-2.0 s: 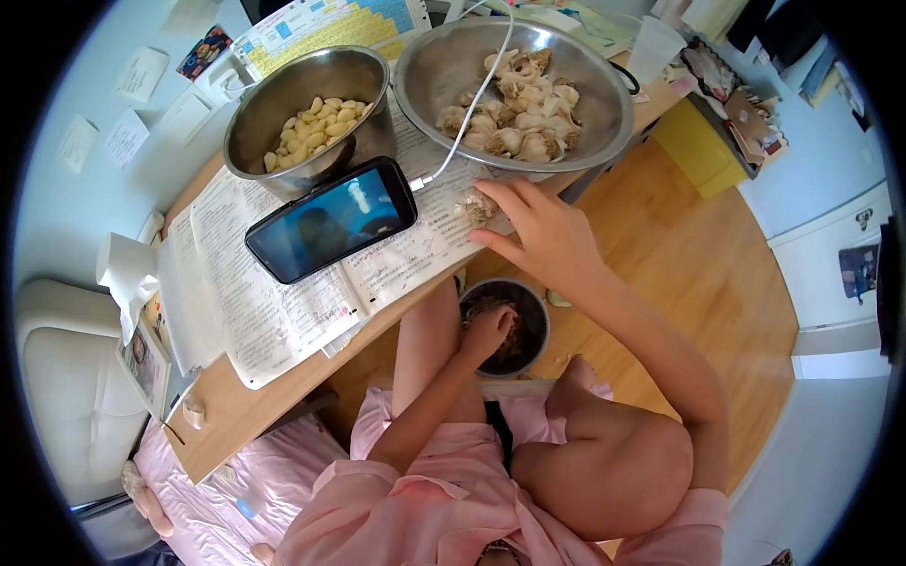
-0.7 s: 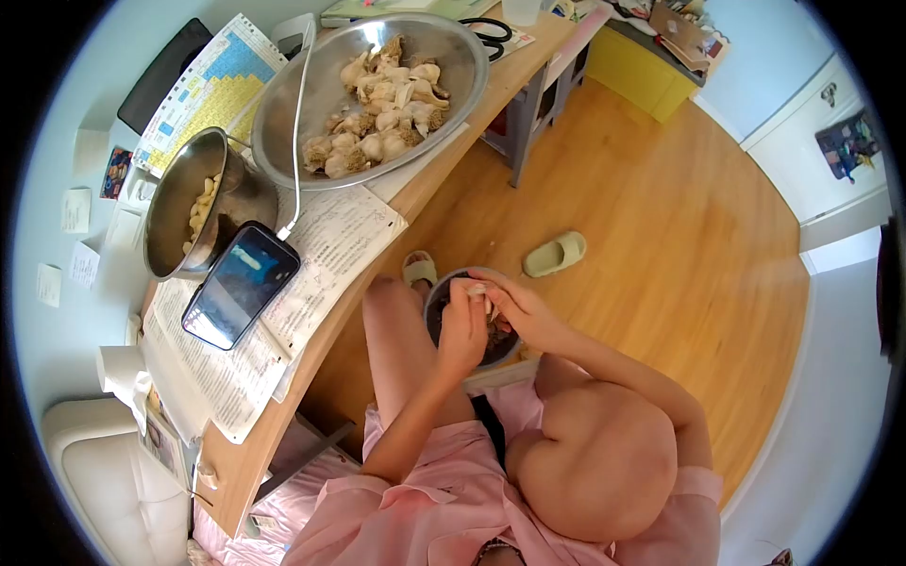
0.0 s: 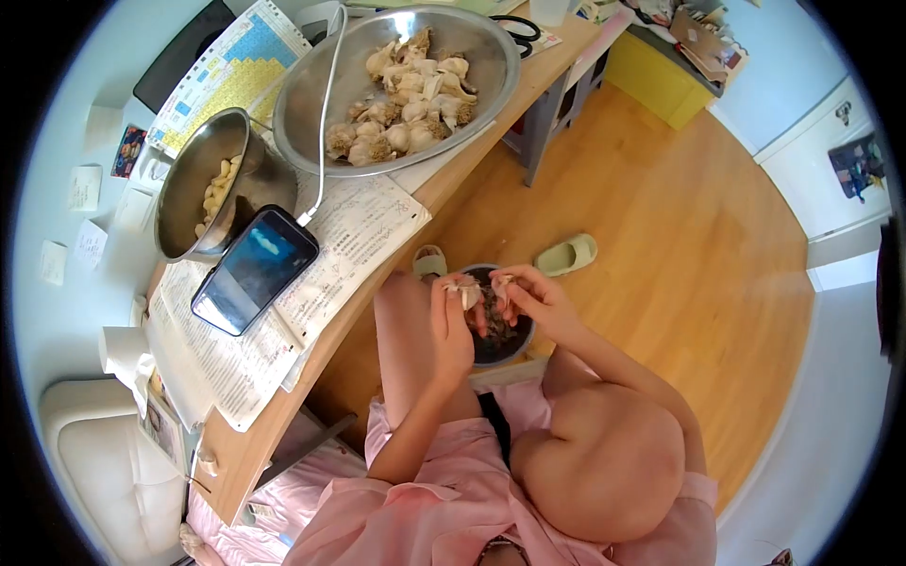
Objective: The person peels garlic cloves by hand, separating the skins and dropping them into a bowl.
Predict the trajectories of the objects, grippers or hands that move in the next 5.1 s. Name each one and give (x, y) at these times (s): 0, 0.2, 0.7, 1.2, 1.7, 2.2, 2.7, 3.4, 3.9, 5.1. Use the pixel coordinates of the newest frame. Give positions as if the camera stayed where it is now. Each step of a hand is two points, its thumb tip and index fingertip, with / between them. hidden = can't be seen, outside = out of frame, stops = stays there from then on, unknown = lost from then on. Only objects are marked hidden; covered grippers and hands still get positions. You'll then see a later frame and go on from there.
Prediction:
partial garlic bulb: (466, 294) (438, 297) (396, 208) stops
garlic clove: (503, 287) (504, 287) (506, 295) (507, 296) (504, 290) (512, 297) (506, 292) (509, 306) (510, 319) (511, 306)
left hand: (449, 288)/(463, 279) (434, 302)/(425, 282) (449, 267)/(443, 250) (497, 302)/(500, 285) (502, 297)/(497, 282) (501, 312)/(503, 299) (504, 309)/(496, 294) (488, 319)/(510, 294) (494, 328)/(511, 304) (418, 305)/(417, 284)
right hand: (511, 287)/(495, 273) (513, 286)/(499, 272) (516, 297)/(510, 283) (517, 302)/(516, 290) (513, 299)/(522, 286) (519, 298)/(524, 282) (520, 291)/(499, 273) (513, 312)/(499, 281) (514, 316)/(501, 305) (513, 312)/(508, 295)

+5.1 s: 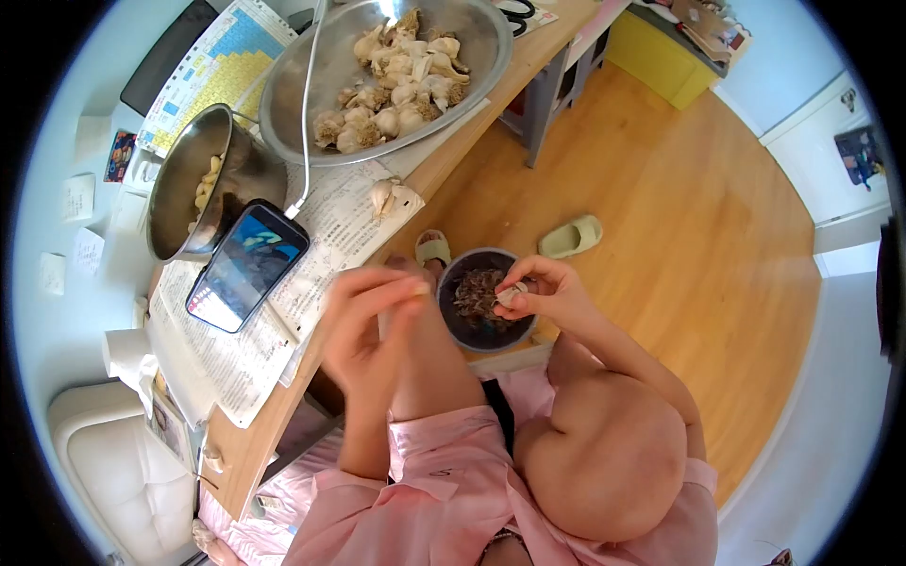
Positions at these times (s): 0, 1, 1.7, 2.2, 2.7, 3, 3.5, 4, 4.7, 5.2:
garlic clove: (510, 294) (511, 294) (485, 279) (494, 293) (478, 296) (475, 288) (473, 285) (474, 291) (479, 293) (476, 303)
garlic clove: hidden hidden hidden hidden hidden (525, 280) (525, 289) (513, 294) stops
left hand: (410, 297)/(406, 276) (506, 300)/(510, 284) (478, 288)/(475, 271) (480, 292)/(490, 288) (468, 299)/(468, 279) (468, 301)/(460, 288) (473, 288)/(470, 278) (470, 293)/(462, 283) (479, 298)/(468, 298) (470, 295)/(471, 306)
right hand: (512, 301)/(507, 283) (520, 297)/(520, 290) (517, 285)/(507, 273) (509, 289)/(510, 288) (498, 289)/(495, 279) (491, 295)/(486, 274) (487, 297)/(490, 286) (476, 309)/(477, 297) (481, 301)/(485, 294) (490, 297)/(486, 301)

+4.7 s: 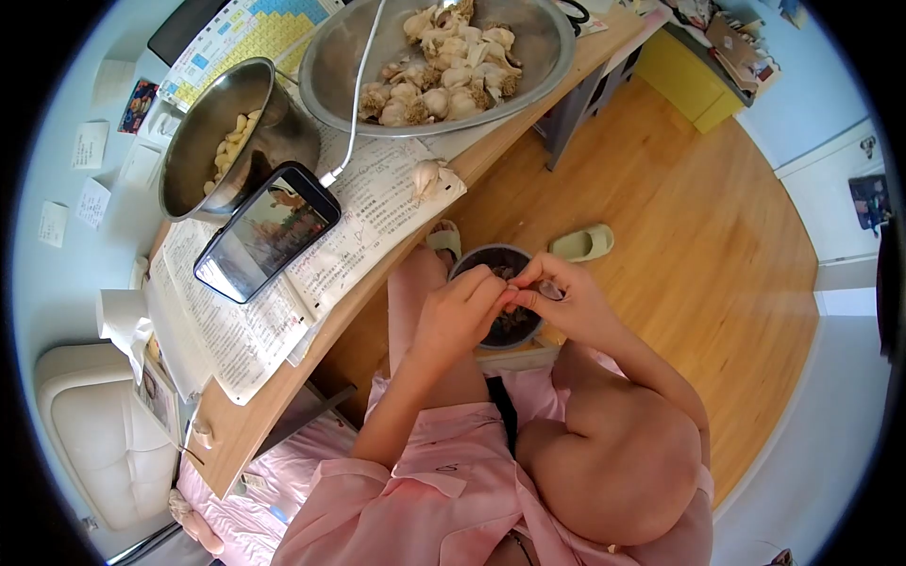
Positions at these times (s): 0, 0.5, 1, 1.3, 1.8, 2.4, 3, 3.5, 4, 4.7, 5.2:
garlic clove: (512, 289) (508, 299) (513, 285) (520, 274) (525, 262) (517, 272) (523, 277) (523, 277) (517, 292) (515, 284) (523, 278)
left hand: (512, 293)/(500, 292) (504, 289)/(502, 301) (507, 279)/(503, 287) (499, 277)/(500, 293) (506, 277)/(503, 275) (503, 276)/(504, 272) (511, 281)/(512, 274) (512, 280)/(514, 274) (508, 293)/(509, 290) (504, 280)/(501, 277) (496, 273)/(500, 270)
right hand: (515, 297)/(519, 290) (522, 294)/(517, 298) (522, 291)/(515, 274) (528, 281)/(521, 268) (541, 264)/(526, 257) (528, 276)/(515, 272) (524, 283)/(521, 273) (530, 281)/(535, 274) (529, 291)/(533, 285) (529, 285)/(516, 275) (534, 278)/(526, 272)

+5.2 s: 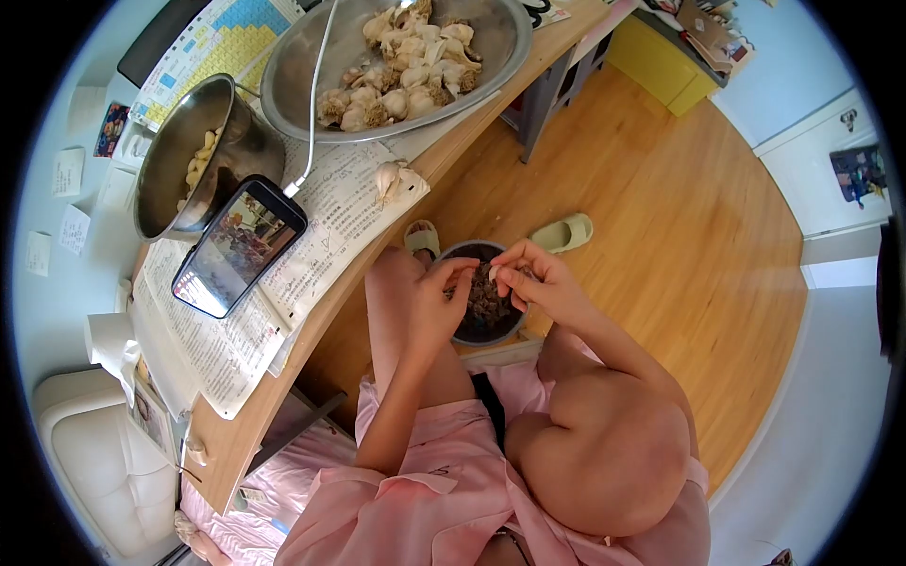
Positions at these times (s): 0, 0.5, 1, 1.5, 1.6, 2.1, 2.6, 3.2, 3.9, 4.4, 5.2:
garlic clove: (494, 273) (496, 278) (497, 291) (485, 284) (479, 280) (490, 292) stops
left hand: (469, 269)/(472, 267) (489, 287)/(489, 287) (490, 297)/(490, 300) (476, 292)/(472, 293) (473, 289)/(466, 290) (484, 306)/(479, 300) (466, 280)/(458, 278) (489, 297)/(478, 279) (477, 288)/(477, 285) (474, 291)/(470, 281) (485, 291)/(488, 282)
right hand: (505, 272)/(497, 266) (504, 277)/(499, 273) (505, 287)/(499, 287) (508, 267)/(494, 268) (514, 259)/(501, 258) (494, 292)/(495, 297) (505, 282)/(488, 292) (508, 279)/(494, 291) (503, 298)/(493, 303) (501, 299)/(490, 300) (497, 301)/(501, 289)

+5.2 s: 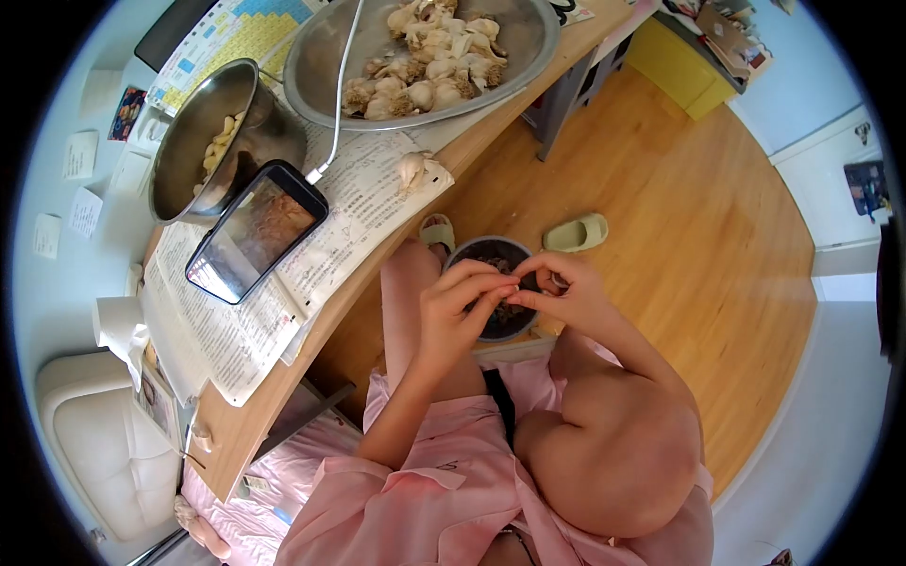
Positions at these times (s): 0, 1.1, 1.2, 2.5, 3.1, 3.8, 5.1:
garlic clove: (514, 286) (522, 264) (523, 263) (522, 296) (518, 296) (438, 302) hidden
garlic clove: (558, 282) hidden hidden hidden hidden hidden (522, 291)
left hand: (505, 286)/(509, 278) (505, 293)/(508, 283) (505, 293)/(507, 281) (509, 298)/(511, 289) (516, 312)/(516, 292) (435, 309)/(438, 288) (522, 300)/(519, 291)
right hand: (517, 297)/(522, 285) (529, 264)/(521, 273) (530, 262)/(520, 272) (530, 291)/(524, 305) (524, 292)/(520, 303) (511, 305)/(506, 305) (523, 271)/(505, 286)

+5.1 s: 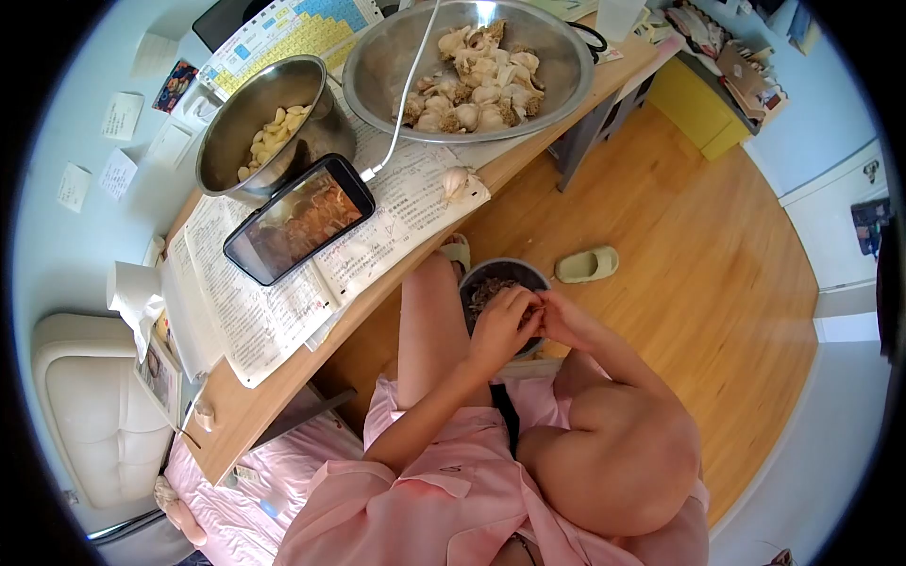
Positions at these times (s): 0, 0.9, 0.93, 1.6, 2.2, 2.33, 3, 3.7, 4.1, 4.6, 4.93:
garlic clove: (538, 306) (531, 298) (531, 298) (516, 294) (538, 293) (539, 292) (541, 298) (531, 304) (534, 309) (535, 303) (522, 299)
left hand: (538, 314)/(536, 305) (525, 297)/(526, 299) (525, 298)/(526, 300) (503, 290)/(510, 293) (511, 290)/(510, 293) (515, 291)/(514, 299) (536, 300)/(536, 310) (529, 303)/(524, 307) (529, 307)/(522, 312) (529, 317)/(520, 320) (517, 303)/(513, 304)
right hand: (540, 288)/(522, 301) (538, 302)/(540, 299) (538, 302)/(541, 301) (537, 316)/(537, 315) (550, 294)/(540, 286) (549, 296)/(544, 289) (550, 304)/(548, 300) (537, 314)/(528, 304) (538, 317)/(532, 316) (549, 288)/(540, 293) (545, 286)/(537, 278)

